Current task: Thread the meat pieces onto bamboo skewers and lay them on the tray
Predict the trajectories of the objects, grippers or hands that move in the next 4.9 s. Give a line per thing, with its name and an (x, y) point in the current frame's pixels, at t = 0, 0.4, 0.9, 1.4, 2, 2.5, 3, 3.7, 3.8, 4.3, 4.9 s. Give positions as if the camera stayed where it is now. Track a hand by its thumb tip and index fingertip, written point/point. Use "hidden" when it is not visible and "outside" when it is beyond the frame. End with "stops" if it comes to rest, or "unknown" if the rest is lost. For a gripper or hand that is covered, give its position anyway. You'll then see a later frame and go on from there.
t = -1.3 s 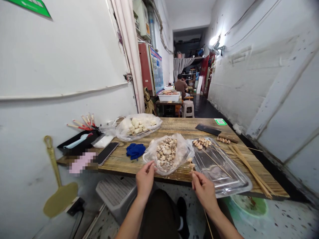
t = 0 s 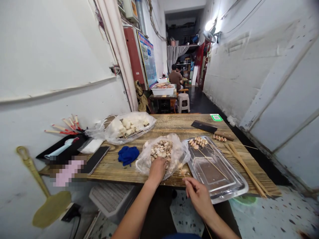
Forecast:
bamboo skewer: (198, 208) (188, 195) (177, 181) (181, 202) (182, 200) (182, 199) (182, 202) (178, 201) (178, 201) (179, 199) (178, 190)
pale pink meat piece: hidden (166, 162) (164, 159) (165, 173) (167, 176) (168, 175) (169, 176) (167, 172) (166, 170) (167, 170) (174, 164)
pale pink meat piece: hidden hidden hidden (157, 157) (161, 156) (166, 164) (166, 166) (165, 167) (165, 167) (165, 164) (172, 159)
right hand: (186, 181)/(182, 178) (167, 165)/(165, 162) (167, 158)/(166, 159) (167, 171)/(163, 174) (168, 175)/(165, 180) (169, 175)/(166, 180) (169, 177)/(166, 182) (167, 176)/(165, 184) (167, 175)/(165, 183) (169, 176)/(167, 183) (168, 164)/(165, 168)

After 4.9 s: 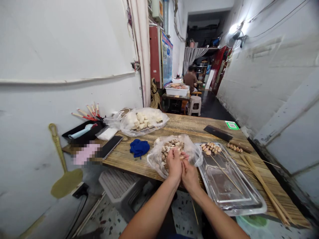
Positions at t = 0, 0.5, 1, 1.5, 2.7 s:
bamboo skewer: (189, 191) (202, 192) (206, 200) (199, 198) (187, 178)
pale pink meat piece: (187, 164) (193, 160) (194, 168) (189, 165) (182, 152)
pale pink meat piece: (186, 159) (192, 156) (193, 164) (188, 161) (181, 149)
pale pink meat piece: (181, 157) (191, 153) (192, 161) (187, 157) (181, 147)
pale pink meat piece: hidden hidden hidden (169, 151) (175, 154)
left hand: (177, 149)/(180, 151) (178, 151)/(177, 145) (170, 160)/(170, 160) (169, 154)/(171, 156) (172, 155)/(173, 150)
right hand: (182, 163)/(177, 167) (193, 164)/(190, 167) (194, 173)/(190, 176) (188, 168)/(184, 171) (179, 153)/(177, 153)

